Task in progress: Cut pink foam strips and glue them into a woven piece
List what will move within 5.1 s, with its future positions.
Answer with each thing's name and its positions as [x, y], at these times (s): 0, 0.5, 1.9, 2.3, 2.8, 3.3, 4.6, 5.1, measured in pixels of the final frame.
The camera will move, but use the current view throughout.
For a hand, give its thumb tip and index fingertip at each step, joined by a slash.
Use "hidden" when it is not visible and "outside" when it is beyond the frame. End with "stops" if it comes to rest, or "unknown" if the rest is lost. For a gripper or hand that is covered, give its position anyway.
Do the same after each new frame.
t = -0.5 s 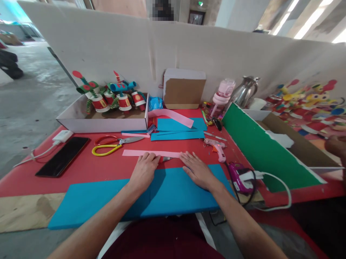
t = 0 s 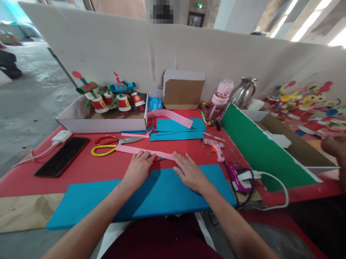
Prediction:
red utility knife: [158, 159] [159, 159] [162, 161] [163, 162] [165, 162] [166, 163] [97, 146] [80, 167]
left hand: [149, 161]/[156, 155] [149, 162]/[154, 162] [151, 163]/[158, 164] [153, 163]/[158, 164] [154, 163]/[160, 165] [157, 164]/[162, 166] [100, 154]/[105, 144] [110, 152]/[118, 143]
right hand: [174, 167]/[170, 154] [177, 156]/[165, 156] [179, 157]/[168, 156] [181, 157]/[168, 157] stops

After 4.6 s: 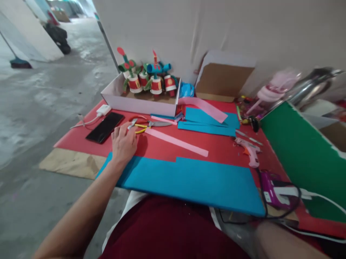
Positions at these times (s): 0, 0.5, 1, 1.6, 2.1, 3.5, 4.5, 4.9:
pink foam strip: [176, 142] [176, 142] [178, 142] [180, 141] [181, 141] [182, 149] stops
red utility knife: [130, 126] [117, 142] [123, 139] stops
blue foam strip: [207, 126] [207, 126] [207, 126] [207, 126] [207, 126] [207, 127] [201, 133] [204, 124]
left hand: [134, 134]/[138, 126] [143, 134]/[150, 127] [172, 140]/[174, 141] [168, 139]/[171, 141] [168, 140]/[172, 139] [183, 123]/[183, 125] [172, 130]/[175, 132] [176, 127]/[177, 131]

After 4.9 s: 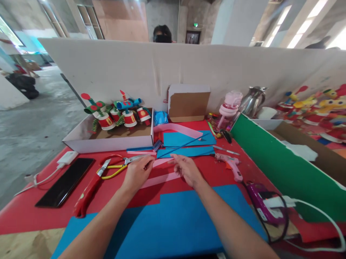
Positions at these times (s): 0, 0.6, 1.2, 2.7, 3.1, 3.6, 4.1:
blue foam strip: [180, 147] [178, 157] [179, 156] [184, 150] stops
left hand: [152, 159]/[155, 161] [163, 167]/[161, 173] [163, 168]/[160, 177] [153, 157]/[152, 157] [143, 167]/[146, 171] [141, 166]/[146, 164] [141, 164]/[144, 166]
right hand: [174, 154]/[172, 160] [170, 159]/[166, 162] [168, 164]/[162, 160] [180, 151]/[180, 160] [173, 161]/[176, 168] [169, 167]/[173, 174] [169, 167]/[172, 174]

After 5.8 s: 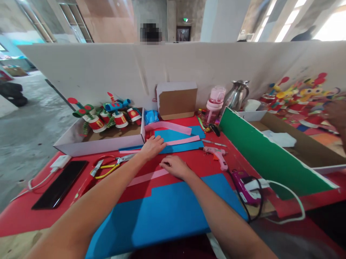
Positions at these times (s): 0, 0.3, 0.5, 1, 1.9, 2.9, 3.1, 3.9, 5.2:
right hand: [159, 164]/[161, 168] [160, 163]/[161, 167] [162, 159]/[162, 164] [157, 180]/[158, 179] [157, 175]/[162, 178] [158, 173]/[166, 177] [158, 173]/[166, 177] [158, 174]/[166, 177] [169, 173]/[172, 176]

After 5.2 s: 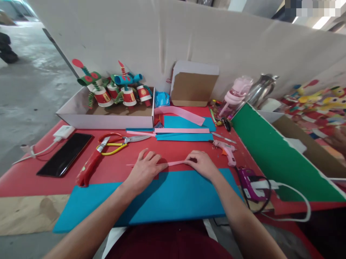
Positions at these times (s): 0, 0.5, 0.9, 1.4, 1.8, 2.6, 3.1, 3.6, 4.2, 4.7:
left hand: [158, 166]/[168, 165] [160, 166]/[168, 165] [164, 169]/[168, 170] [166, 170]/[174, 162] [167, 170]/[174, 163] [167, 171]/[173, 164] [166, 171]/[174, 163] [167, 170]/[174, 163] [167, 169]/[175, 161] [167, 170]/[177, 164]
right hand: [179, 160]/[181, 164] [191, 159]/[195, 163] [193, 157]/[196, 162] [193, 157]/[197, 161] [194, 155]/[199, 161] [170, 185]/[173, 163] [184, 176]/[188, 158] [188, 159]/[185, 155] [184, 159]/[185, 162] [183, 159]/[185, 162]

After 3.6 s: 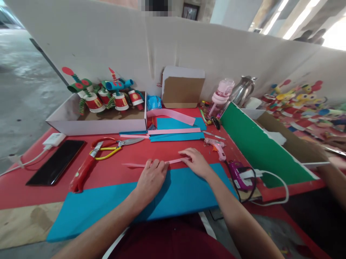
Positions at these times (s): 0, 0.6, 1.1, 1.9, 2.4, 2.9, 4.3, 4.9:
right hand: [181, 157]/[177, 154] [176, 158]/[178, 161] [176, 158]/[178, 161] [171, 159]/[173, 161] [176, 156]/[178, 158] [180, 157]/[181, 158] [186, 162]/[180, 154] [180, 172]/[175, 160]

